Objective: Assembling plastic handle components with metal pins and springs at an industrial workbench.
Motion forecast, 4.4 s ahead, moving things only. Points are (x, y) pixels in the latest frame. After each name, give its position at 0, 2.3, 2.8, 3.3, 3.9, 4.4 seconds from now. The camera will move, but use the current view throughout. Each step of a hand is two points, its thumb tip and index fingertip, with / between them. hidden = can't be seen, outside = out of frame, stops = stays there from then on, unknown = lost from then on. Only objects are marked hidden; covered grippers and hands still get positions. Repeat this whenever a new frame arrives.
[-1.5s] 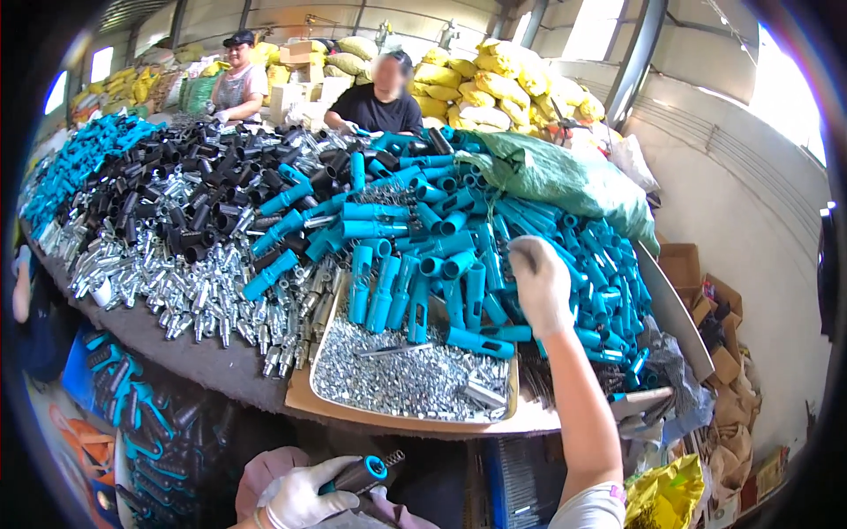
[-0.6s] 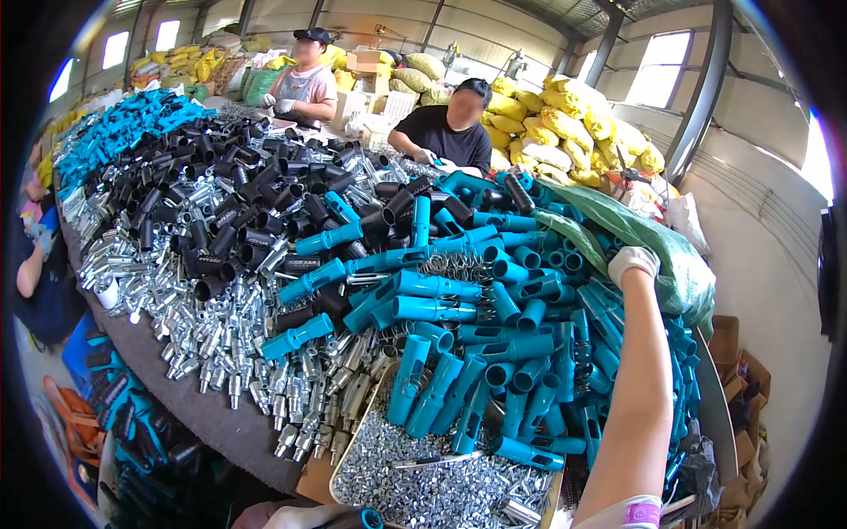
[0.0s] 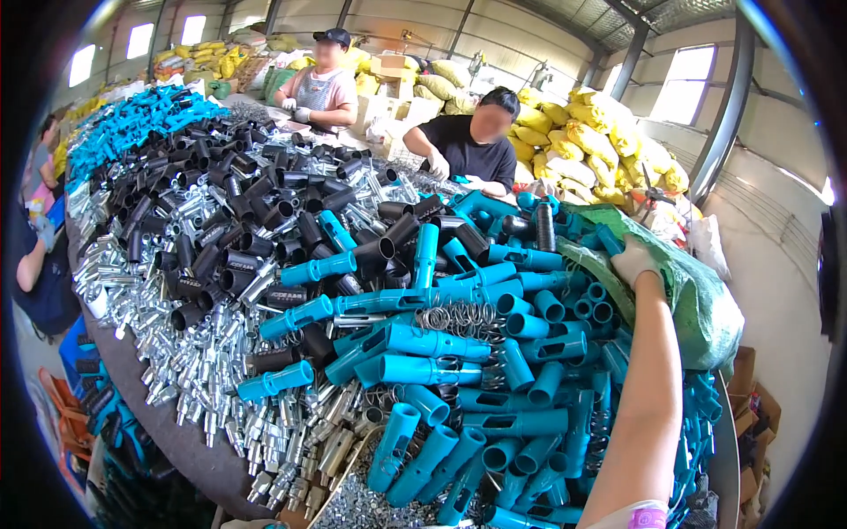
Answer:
teal pistol-shaped handle: (609, 241) outside outside outside outside outside
left hand: outside/(287, 528) outside outside outside outside outside
right hand: (620, 258)/(625, 240) outside outside outside outside outside

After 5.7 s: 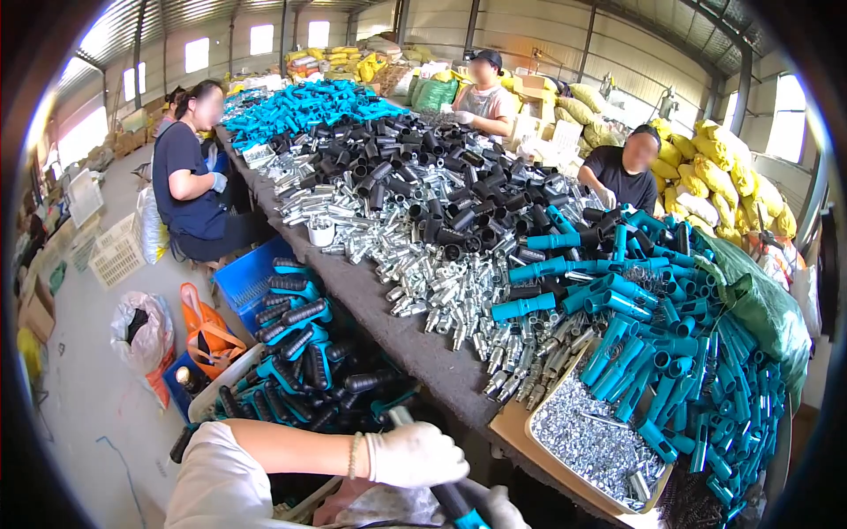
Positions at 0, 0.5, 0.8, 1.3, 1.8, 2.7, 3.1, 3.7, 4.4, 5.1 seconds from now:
teal barrel with black sleeve and metal core: (445, 493) (477, 412) (469, 373) (467, 370) (469, 372) (479, 381) (479, 379) (477, 381) (476, 374) (468, 373)
teal pistol-shaped handle: (471, 521) (450, 473) (434, 431) (433, 430) (435, 431) (430, 429) (431, 428) (427, 431) (417, 425) (416, 424)
left hand: (446, 472)/(442, 466) (428, 306)/(426, 305) (432, 305)/(428, 304) (441, 301)/(431, 296) (446, 309)/(435, 293) (414, 288)/(416, 285) (425, 284)/(420, 284) (403, 249)/(397, 241) (482, 311)/(492, 301) (370, 240)/(358, 234)
right hand: (497, 477)/(450, 476) (452, 417)/(457, 412) (451, 375)/(452, 371) (454, 373)/(451, 367) (455, 373)/(449, 364) (463, 385)/(459, 375) (463, 383)/(458, 374) (464, 386)/(455, 376) (470, 374)/(459, 369) (460, 376)/(448, 372)

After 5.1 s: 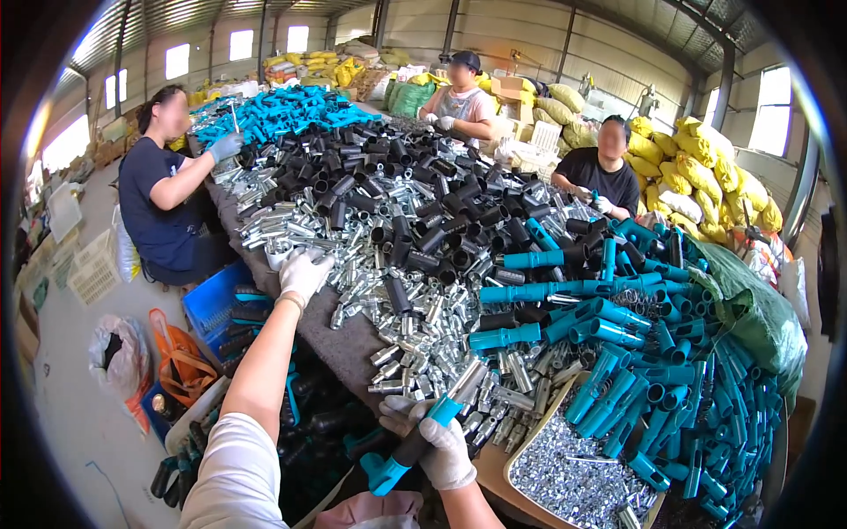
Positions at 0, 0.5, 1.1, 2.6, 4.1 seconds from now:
teal barrel with black sleeve and metal core: (437, 418) (398, 410) (456, 428) (454, 466) outside
teal pistol-shaped handle: (383, 473) (372, 482) (387, 478) (389, 506) outside
small metal fitting: hidden hidden hidden (395, 395) outside
left hand: (332, 261)/(319, 254) (374, 299)/(370, 297) (447, 363)/(446, 356) (409, 410)/(405, 385) outside
right hand: (427, 423)/(415, 415) (385, 404)/(373, 397) (448, 419)/(441, 409) (441, 461)/(441, 450) outside

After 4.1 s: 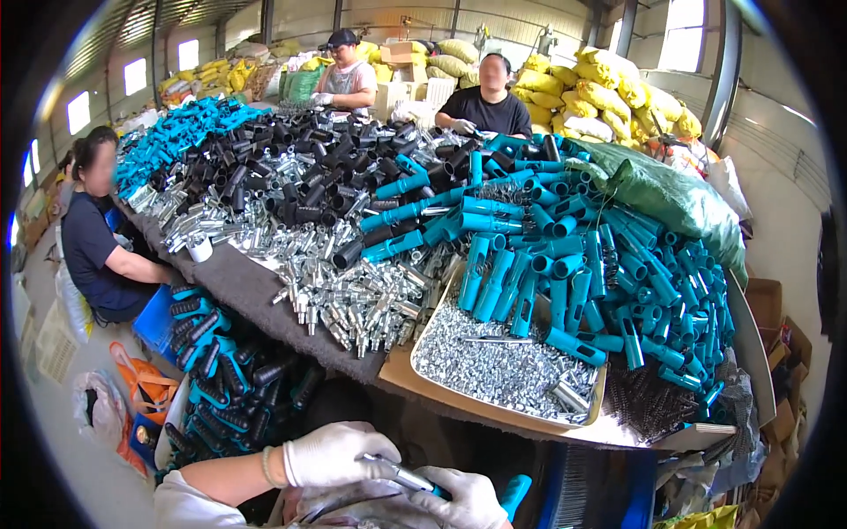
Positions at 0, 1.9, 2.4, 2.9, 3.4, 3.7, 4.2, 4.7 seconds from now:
teal barrel with black sleeve and metal core: (430, 489) hidden hidden hidden hidden hidden (271, 370) hidden
teal pistol-shaped handle: (511, 499) (401, 480) (406, 475) (412, 470) (367, 452) (327, 433) (232, 371) (208, 308)
left hand: (392, 474)/(397, 460) (384, 482)/(399, 466) (402, 485)/(405, 470) (418, 472)/(411, 461) (414, 475)/(406, 465) (426, 477)/(423, 468) (223, 408)/(213, 361) (226, 338)/(213, 317)
right hand: (416, 498)/(421, 471) (396, 455)/(399, 451) (400, 436)/(402, 430) (410, 431)/(414, 421) (408, 434)/(415, 425) (418, 433)/(425, 430) (480, 453)/(476, 446) (450, 456)/(444, 451)

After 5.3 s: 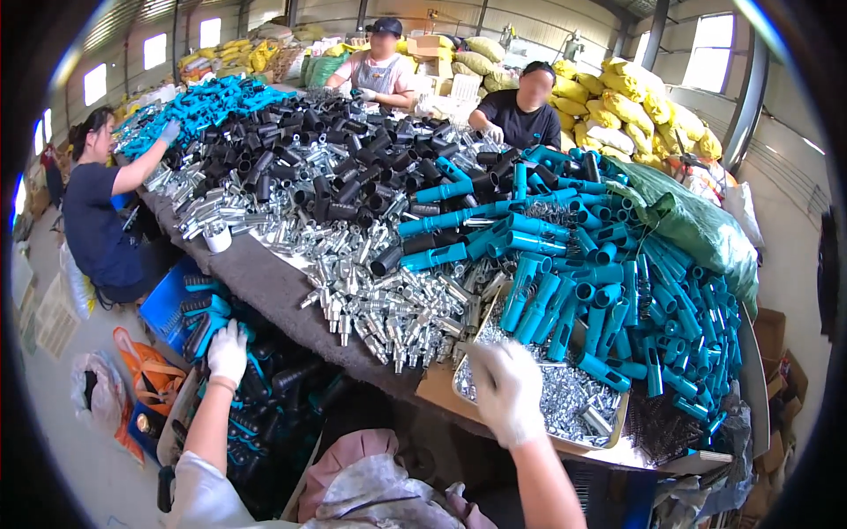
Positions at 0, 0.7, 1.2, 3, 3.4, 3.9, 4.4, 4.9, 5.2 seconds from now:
stepped metal valve tube: hidden (516, 338) (515, 397) (448, 461) (448, 471) (433, 452) (438, 462) (444, 504) (437, 495)
coiled steel spring: hidden hidden (486, 257) hidden (478, 459) (487, 474) (461, 486) (458, 493) (456, 496)
left hand: (247, 330)/(237, 316) (399, 292)/(399, 282) (486, 272)/(484, 264) (453, 470)/(460, 443) (442, 482)/(460, 434) (430, 459)/(422, 408) (441, 467)/(437, 443) (438, 520)/(456, 503) (429, 507)/(441, 492)
right hand: (478, 362)/(473, 348) (516, 336)/(533, 328) (503, 403)/(519, 388) (457, 481)/(465, 462) (444, 485)/(457, 458) (490, 474)/(503, 453) (464, 493)/(459, 481) (453, 511)/(450, 513) (573, 501)/(568, 500)

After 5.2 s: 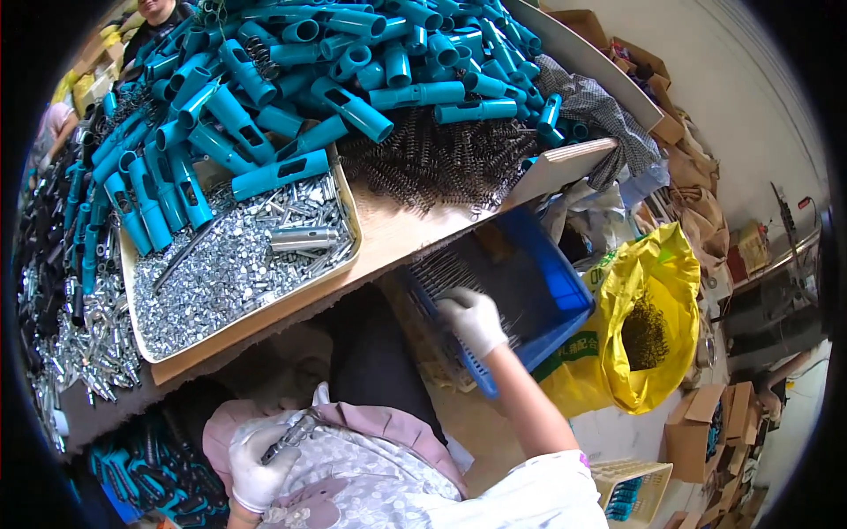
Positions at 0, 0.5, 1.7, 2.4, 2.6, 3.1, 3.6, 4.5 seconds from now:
stepped metal valve tube: (287, 440) (283, 428) (275, 431) (209, 457) (223, 460) (247, 480) (250, 482) (250, 469)
coiled steel spring: (304, 423) (299, 409) (286, 399) (208, 420) (225, 422) (261, 459) (265, 462) (261, 447)
thin metal pin rod: hidden hidden (313, 406) (245, 468) (261, 453) (278, 435) (278, 441) (266, 439)
left hand: (296, 456)/(286, 435) (288, 444)/(281, 429) (287, 454)/(265, 425) (222, 476)/(202, 456) (240, 478)/(216, 460) (260, 491)/(241, 476) (264, 490)/(246, 475) (257, 482)/(238, 467)
right hand: (439, 309)/(436, 309) (431, 267)/(425, 256) (316, 404)/(317, 388) (257, 471)/(258, 465) (271, 452)/(270, 448) (284, 434)/(283, 426) (279, 450)/(278, 440) (287, 469)/(276, 440)

